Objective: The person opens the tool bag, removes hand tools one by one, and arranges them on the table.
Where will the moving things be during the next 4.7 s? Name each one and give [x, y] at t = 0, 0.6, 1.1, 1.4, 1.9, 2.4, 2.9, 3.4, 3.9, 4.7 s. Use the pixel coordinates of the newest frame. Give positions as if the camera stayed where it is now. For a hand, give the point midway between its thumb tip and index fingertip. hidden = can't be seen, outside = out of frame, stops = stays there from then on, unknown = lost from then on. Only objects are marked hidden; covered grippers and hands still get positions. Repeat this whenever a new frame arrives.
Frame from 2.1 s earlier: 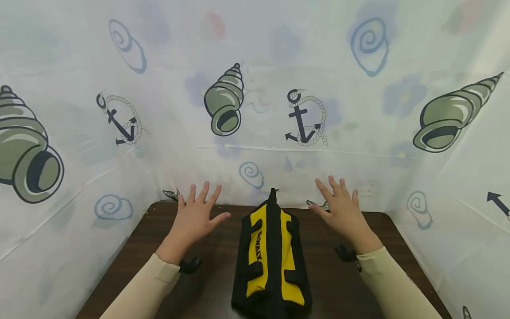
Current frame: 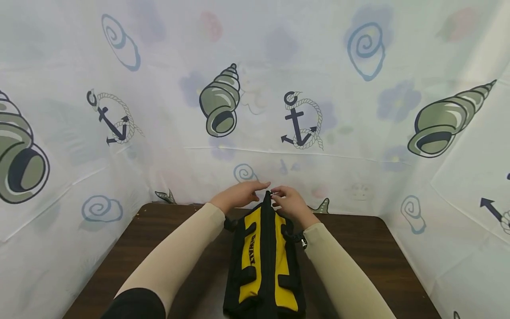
left hand: [258, 192] [261, 197] [258, 199] [259, 198] [257, 198] [257, 198] [258, 198] [258, 197] [255, 196] [258, 208]
right hand: [264, 194] [264, 196] [263, 199] [265, 200] [262, 217] [262, 237] [263, 265] [261, 279] outside [258, 286]

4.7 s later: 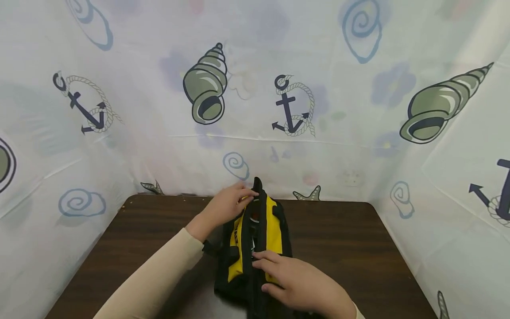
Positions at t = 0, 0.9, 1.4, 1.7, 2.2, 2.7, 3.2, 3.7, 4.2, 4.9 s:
left hand: [248, 198] [224, 226] [222, 216] [210, 214] [199, 213] [212, 209] [225, 214] [225, 219] [225, 221] unknown
right hand: [249, 278] [268, 232] [282, 219] [294, 221] [300, 215] [287, 215] [279, 214] [250, 205] [245, 207] [250, 213]

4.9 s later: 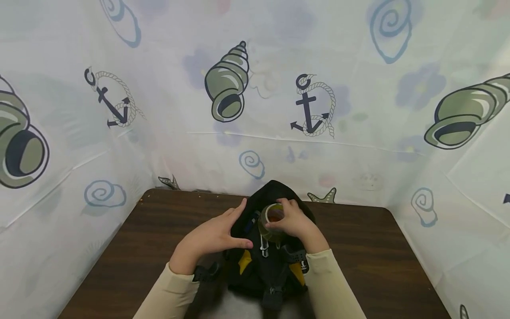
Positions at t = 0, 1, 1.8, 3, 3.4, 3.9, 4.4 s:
white tape roll with yellow core: [276, 216] [275, 217] [271, 213] [305, 205] [322, 203] [339, 201] [335, 219]
right hand: [265, 212] [269, 215] [264, 211] [299, 202] [317, 203] [332, 200] [328, 216]

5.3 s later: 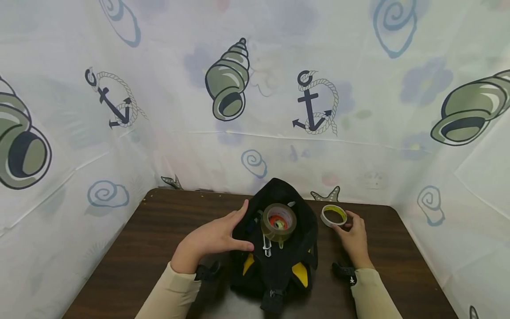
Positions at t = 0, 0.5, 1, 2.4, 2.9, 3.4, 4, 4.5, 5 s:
right hand: [334, 218] [334, 217] [337, 215] [316, 203] [287, 198] [261, 210] [260, 211] [265, 213] [261, 216]

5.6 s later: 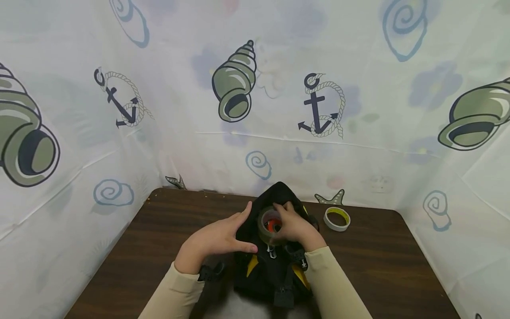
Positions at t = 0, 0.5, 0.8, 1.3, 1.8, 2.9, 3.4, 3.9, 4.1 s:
clear packing tape roll: [273, 225] [271, 229] [274, 221] [282, 216] [297, 220] [355, 209] [370, 216] [372, 221] [370, 221]
right hand: [264, 220] [262, 224] [264, 219] [272, 214] [288, 217] [346, 202] [365, 209] [366, 216] [364, 217]

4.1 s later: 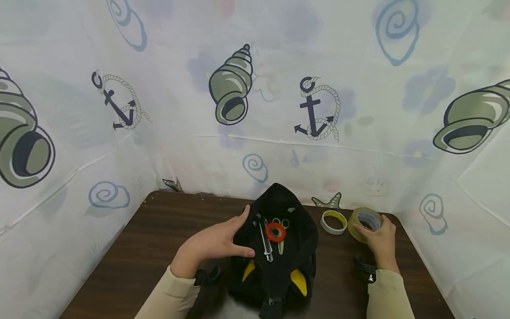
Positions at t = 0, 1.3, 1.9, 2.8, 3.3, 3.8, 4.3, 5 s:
right hand: [361, 220] [357, 220] [368, 208] [328, 191] [278, 199] [260, 210] [258, 217] [265, 233]

